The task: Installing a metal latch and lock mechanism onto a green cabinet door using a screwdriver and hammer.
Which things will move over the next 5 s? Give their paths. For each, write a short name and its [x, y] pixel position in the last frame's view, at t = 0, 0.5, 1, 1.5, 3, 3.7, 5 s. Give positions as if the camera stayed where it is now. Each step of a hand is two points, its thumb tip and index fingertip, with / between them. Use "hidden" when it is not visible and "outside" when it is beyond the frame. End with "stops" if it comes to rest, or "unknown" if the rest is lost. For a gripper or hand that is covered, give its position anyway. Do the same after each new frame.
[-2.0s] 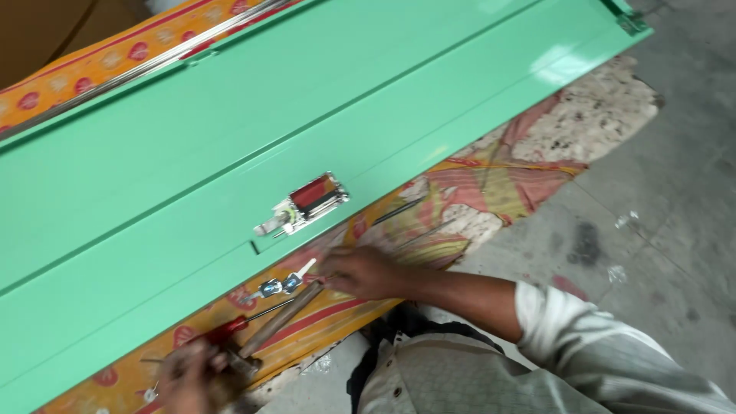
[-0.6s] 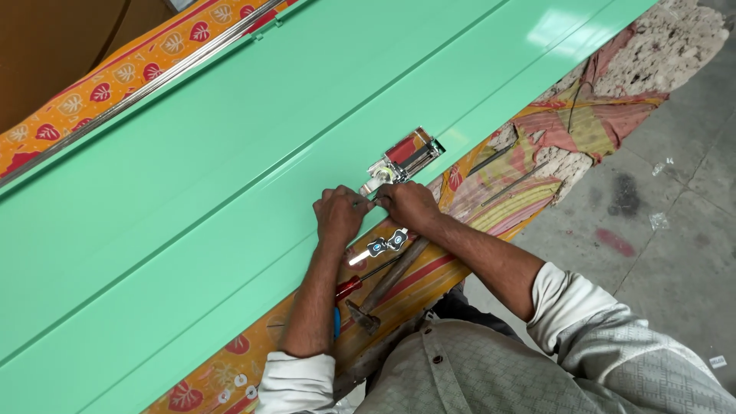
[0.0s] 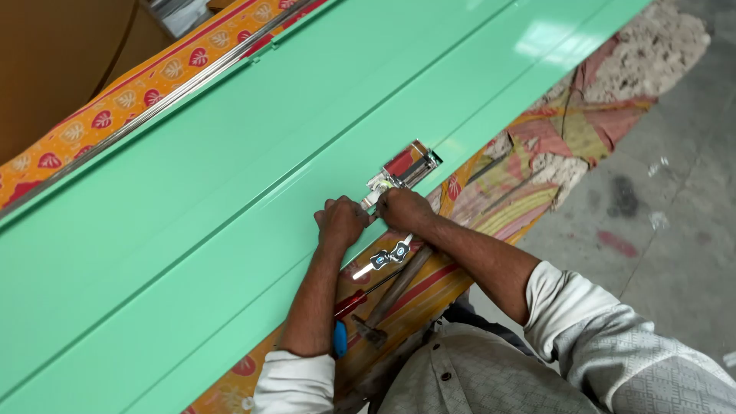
left hand: [371, 223]/[363, 220] [370, 221]/[364, 217] [372, 219]/[367, 217] [373, 218]/[363, 214] [388, 204]/[374, 204] [387, 201]/[377, 202] [392, 206]/[368, 201]
right hand: [380, 212]/[381, 212] [381, 216]/[390, 211] [382, 216]/[391, 208] [378, 215]/[390, 205] [417, 202]/[419, 196] [416, 195]/[423, 194] [520, 161]/[504, 156]

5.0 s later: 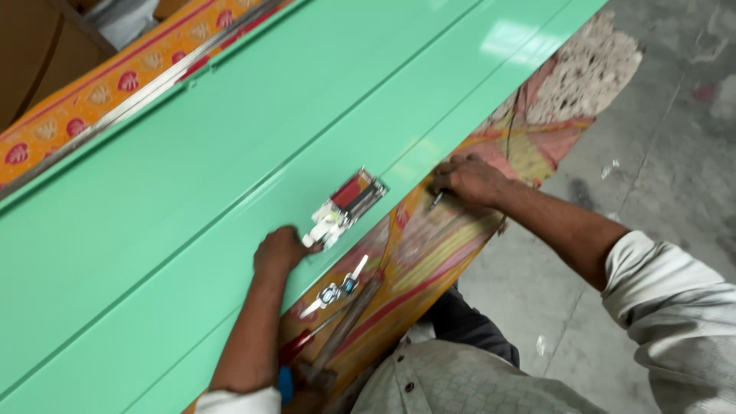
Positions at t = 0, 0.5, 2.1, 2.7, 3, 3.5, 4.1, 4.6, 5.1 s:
left hand: [323, 250]/[298, 247] [295, 289]/[275, 287] [320, 270]/[304, 280] [487, 65]/[468, 63] [623, 2]/outside [631, 11]/outside [619, 18]/[597, 9] [610, 24]/[592, 10] [613, 22]/[592, 8]
right hand: [446, 193]/[431, 190] [474, 160]/[466, 156] outside outside outside outside outside [613, 10]/[614, 21] outside

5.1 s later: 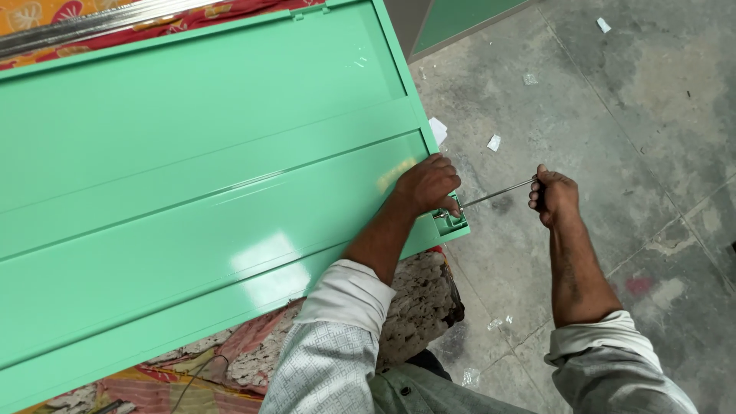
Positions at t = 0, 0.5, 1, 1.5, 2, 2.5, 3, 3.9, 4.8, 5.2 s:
long thin steel rod: [497, 193] [455, 208] [586, 182] stops
left hand: [456, 219]/[448, 189] [452, 217]/[446, 188] [435, 248]/[430, 209] outside outside outside outside outside outside outside
right hand: [540, 167]/[535, 179] [464, 194]/[461, 211] [500, 185]/[495, 186] [208, 292]/[214, 283] [128, 363]/[145, 346] outside outside outside outside outside

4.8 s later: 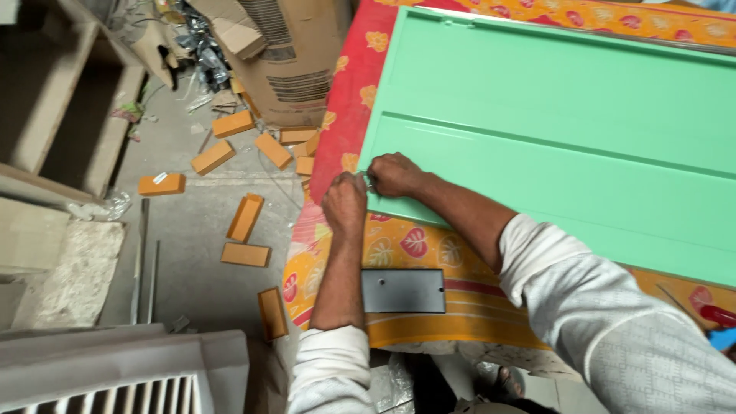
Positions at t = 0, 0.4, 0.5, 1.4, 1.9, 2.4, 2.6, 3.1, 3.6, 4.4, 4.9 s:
left hand: [361, 175]/[352, 184] [304, 170]/[291, 177] [291, 173]/[278, 177] [625, 290]/[615, 275] [659, 303]/[659, 284] [644, 297]/[644, 275] [612, 285]/[609, 263] outside outside outside outside
right hand: [377, 185]/[381, 184] [457, 277]/[456, 270] [534, 294]/[532, 287] [714, 345]/[708, 331] outside outside outside outside outside outside outside

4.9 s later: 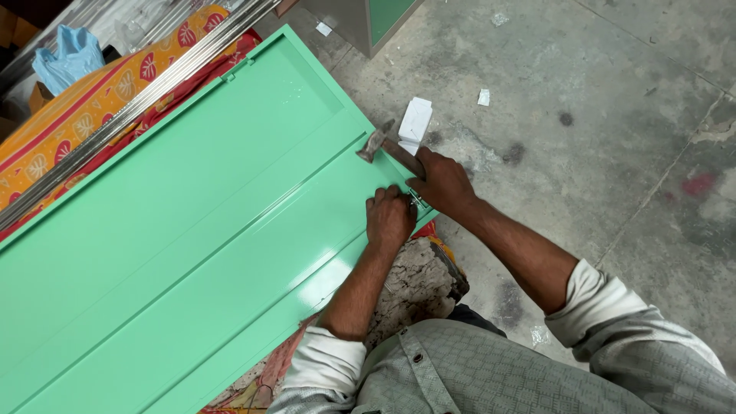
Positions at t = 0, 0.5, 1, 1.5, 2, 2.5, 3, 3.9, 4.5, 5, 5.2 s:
hammer with wooden handle: [397, 152] [399, 167] [468, 171] [494, 179] [468, 193] [481, 196] [305, 331] outside stops
dark pointed metal punch: hidden hidden hidden hidden hidden hidden outside [418, 269] [433, 222] [418, 227] [417, 229]
left hand: [412, 208]/[408, 206] [409, 205]/[404, 205] [414, 198]/[408, 174] [420, 197]/[409, 178] [422, 197]/[408, 176] [401, 206]/[382, 183] outside [322, 278]/[313, 266] [392, 199]/[383, 189] [394, 196]/[389, 188] [397, 196]/[391, 188]
right hand: [413, 184]/[423, 169] [417, 192]/[423, 181] [473, 194]/[477, 182] [489, 206]/[485, 185] [472, 212]/[475, 189] [476, 218]/[479, 194] [332, 327]/[322, 311] [383, 267]/[367, 262] [424, 219]/[420, 211] [412, 224]/[413, 213] [411, 223]/[411, 212]

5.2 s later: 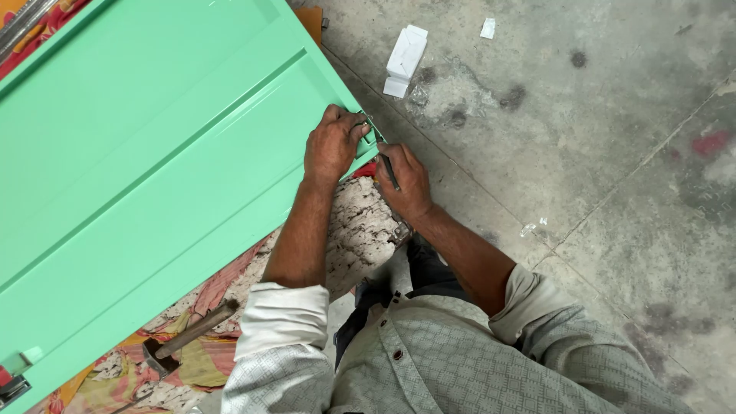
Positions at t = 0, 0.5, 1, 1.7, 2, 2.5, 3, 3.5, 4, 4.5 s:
dark pointed metal punch: [388, 168] [397, 159] [402, 162] [414, 173] [415, 172] [415, 174] [419, 176] [398, 162] [236, 275] [90, 375]
short steel pin: hidden hidden hidden [385, 148] [389, 164] [385, 162] [381, 162] [355, 185] [327, 210] [296, 237]
left hand: [368, 129]/[364, 120] [369, 127]/[364, 118] [374, 131]/[370, 120] [339, 132]/[351, 124] [339, 133]/[354, 124] [341, 132]/[341, 110] [345, 124]/[337, 102] [242, 234]/[220, 216] outside [116, 400]/[105, 393]
right hand: [379, 159]/[380, 148] [386, 153]/[385, 145] [387, 158]/[389, 146] [399, 175]/[398, 159] [400, 173]/[400, 158] [401, 176]/[400, 161] [407, 180]/[406, 164] [392, 172]/[389, 176] [275, 256]/[271, 243] [136, 352]/[132, 350]

